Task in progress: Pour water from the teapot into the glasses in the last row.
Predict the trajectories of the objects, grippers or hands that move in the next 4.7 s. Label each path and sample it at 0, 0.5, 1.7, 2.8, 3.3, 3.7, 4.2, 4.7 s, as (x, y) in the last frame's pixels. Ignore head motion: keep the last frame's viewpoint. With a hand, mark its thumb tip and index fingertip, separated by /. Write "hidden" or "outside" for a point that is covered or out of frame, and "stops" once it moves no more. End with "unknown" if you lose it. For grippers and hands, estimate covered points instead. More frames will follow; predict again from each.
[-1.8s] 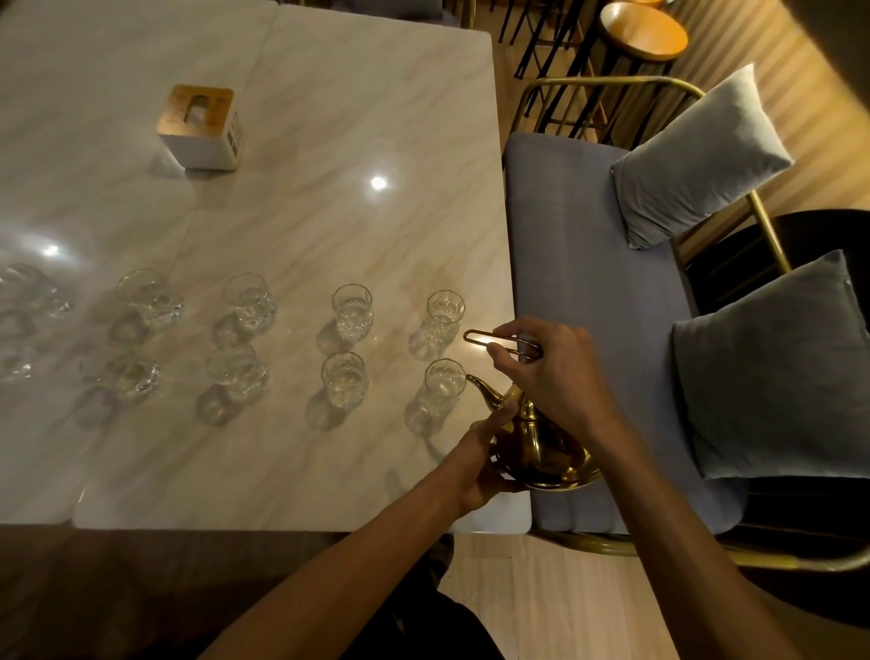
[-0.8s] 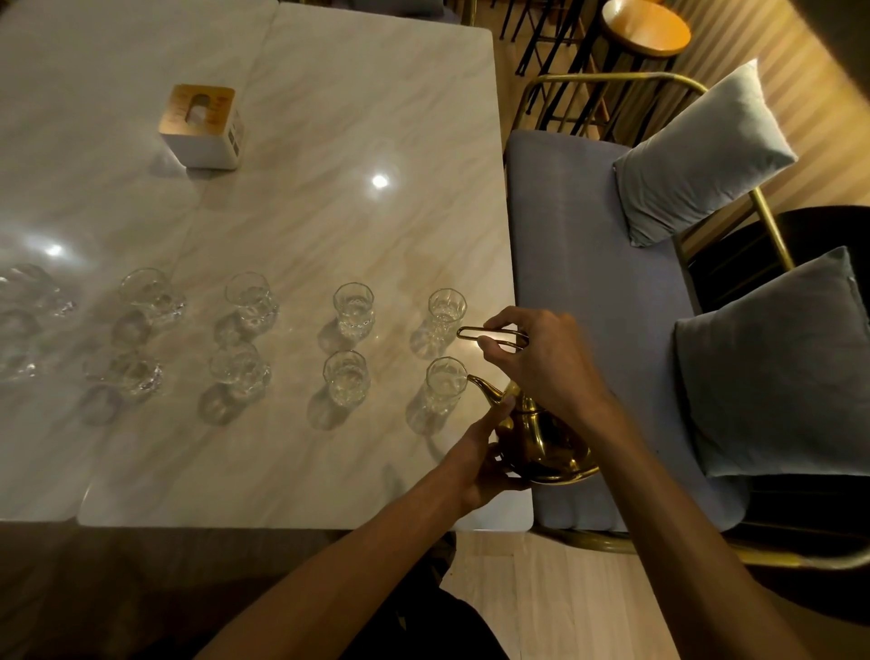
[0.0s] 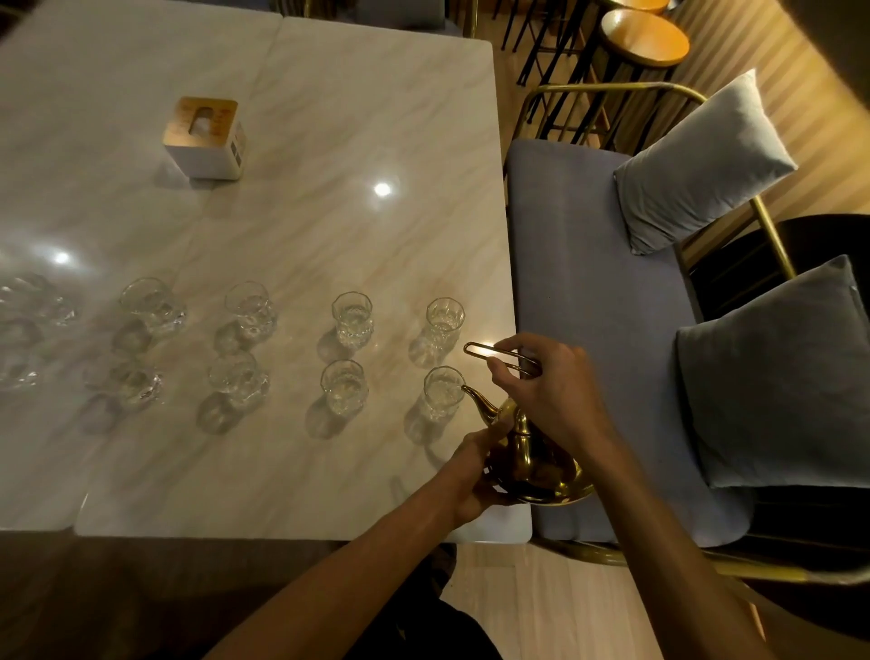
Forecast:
gold metal teapot: (537, 456) (543, 458) (536, 347) (536, 334) (530, 331) (528, 331) (532, 325) (533, 326)
left hand: (515, 421)/(523, 433) (530, 427)/(495, 419) (522, 318)/(509, 337) (503, 316)/(522, 325) (497, 311)/(515, 325) (499, 310)/(514, 328) (499, 306)/(518, 320) (501, 307)/(517, 320)
right hand: (492, 356)/(498, 341) (538, 385)/(545, 360) (502, 265)/(508, 252) (468, 253)/(477, 242) (460, 250)/(471, 238) stops

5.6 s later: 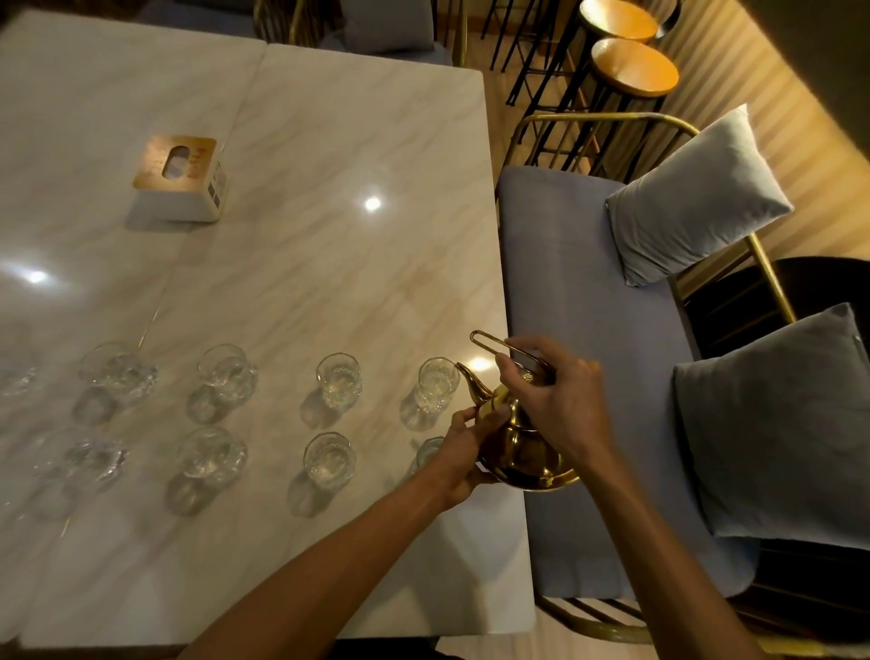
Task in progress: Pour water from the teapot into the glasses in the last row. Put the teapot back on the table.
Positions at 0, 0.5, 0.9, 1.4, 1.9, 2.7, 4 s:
gold metal teapot: (526, 440) (511, 423) (471, 422) (364, 460) (62, 531) outside outside
left hand: (508, 408)/(490, 406) (501, 396)/(469, 376) (464, 400)/(427, 366) (355, 432)/(325, 410) (64, 495)/(91, 459) outside outside
right hand: (501, 359)/(508, 339) (527, 360)/(527, 359) (490, 365)/(492, 374) (361, 398)/(369, 409) outside outside outside

